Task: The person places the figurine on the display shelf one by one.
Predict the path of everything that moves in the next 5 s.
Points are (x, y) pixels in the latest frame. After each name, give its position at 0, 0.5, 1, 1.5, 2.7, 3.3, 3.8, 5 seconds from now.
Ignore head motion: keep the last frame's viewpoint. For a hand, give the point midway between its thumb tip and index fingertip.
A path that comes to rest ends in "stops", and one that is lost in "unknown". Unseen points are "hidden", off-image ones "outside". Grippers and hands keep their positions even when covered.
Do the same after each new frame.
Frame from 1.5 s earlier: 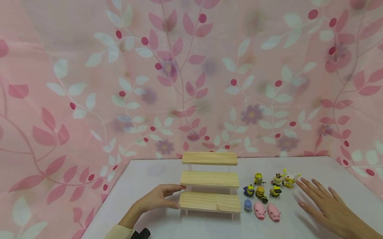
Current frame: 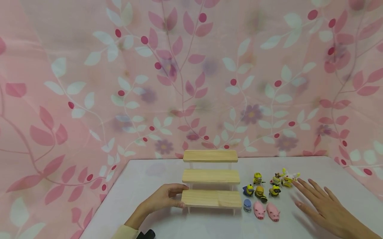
pink pig figurine: (273, 212) (273, 212) (273, 212) (273, 212) (276, 208) (255, 198) (237, 194) (201, 194)
right hand: (295, 193) (291, 194) (282, 202) (273, 210) (275, 213) (254, 202) (235, 198) (198, 197)

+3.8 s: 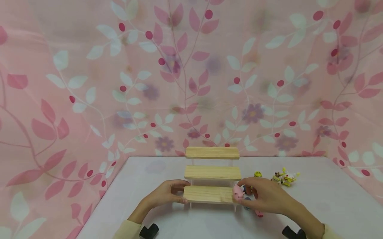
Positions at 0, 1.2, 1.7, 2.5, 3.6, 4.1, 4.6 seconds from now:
pink pig figurine: (238, 192) (202, 192) (194, 191) stops
right hand: (237, 196) (200, 195) (192, 195) (191, 193) (226, 202) (244, 206) (252, 208)

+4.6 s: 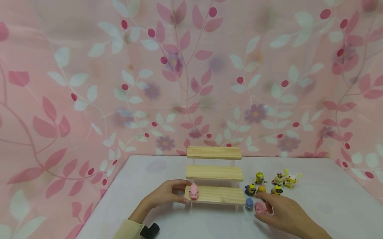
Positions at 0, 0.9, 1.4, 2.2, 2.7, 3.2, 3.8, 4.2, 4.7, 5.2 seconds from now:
pink pig figurine: (260, 208) (261, 209) (262, 209) (253, 203) (239, 197) (227, 193) (218, 192) (213, 192) stops
right hand: (254, 209) (259, 215) (260, 214) (251, 208) (238, 202) (224, 196) (216, 195) (211, 196) (212, 194) (221, 198)

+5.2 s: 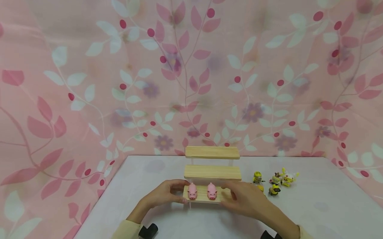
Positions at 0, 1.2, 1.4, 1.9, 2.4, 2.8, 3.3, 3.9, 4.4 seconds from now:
small light blue figurine: (247, 202) (247, 202) (247, 202) (248, 201) (249, 202) (252, 202) (251, 198) (242, 190) (233, 189)
right hand: (219, 197) (242, 203) (244, 203) (245, 205) (247, 207) (250, 207) (248, 201) (239, 195) (230, 193)

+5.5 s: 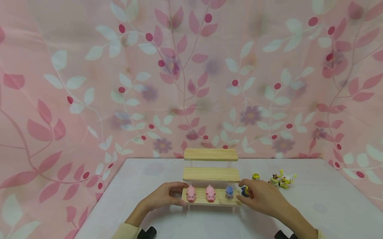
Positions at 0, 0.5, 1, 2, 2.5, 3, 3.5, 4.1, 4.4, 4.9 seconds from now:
yellow figurine with dark blue cape: (245, 191) (245, 191) (248, 189) (248, 189) (251, 183) (240, 176) (216, 173) (198, 170) (193, 168) (192, 169)
right hand: (237, 194) (244, 193) (246, 191) (248, 191) (252, 186) (240, 178) (216, 175) (197, 170) (192, 168) (190, 169)

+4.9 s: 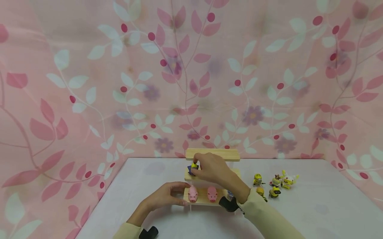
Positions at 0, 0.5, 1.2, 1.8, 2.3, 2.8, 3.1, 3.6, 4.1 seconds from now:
right hand: (191, 169) (190, 170) (205, 172) (224, 180) (235, 184) (246, 190) (253, 192) (259, 194) (259, 193)

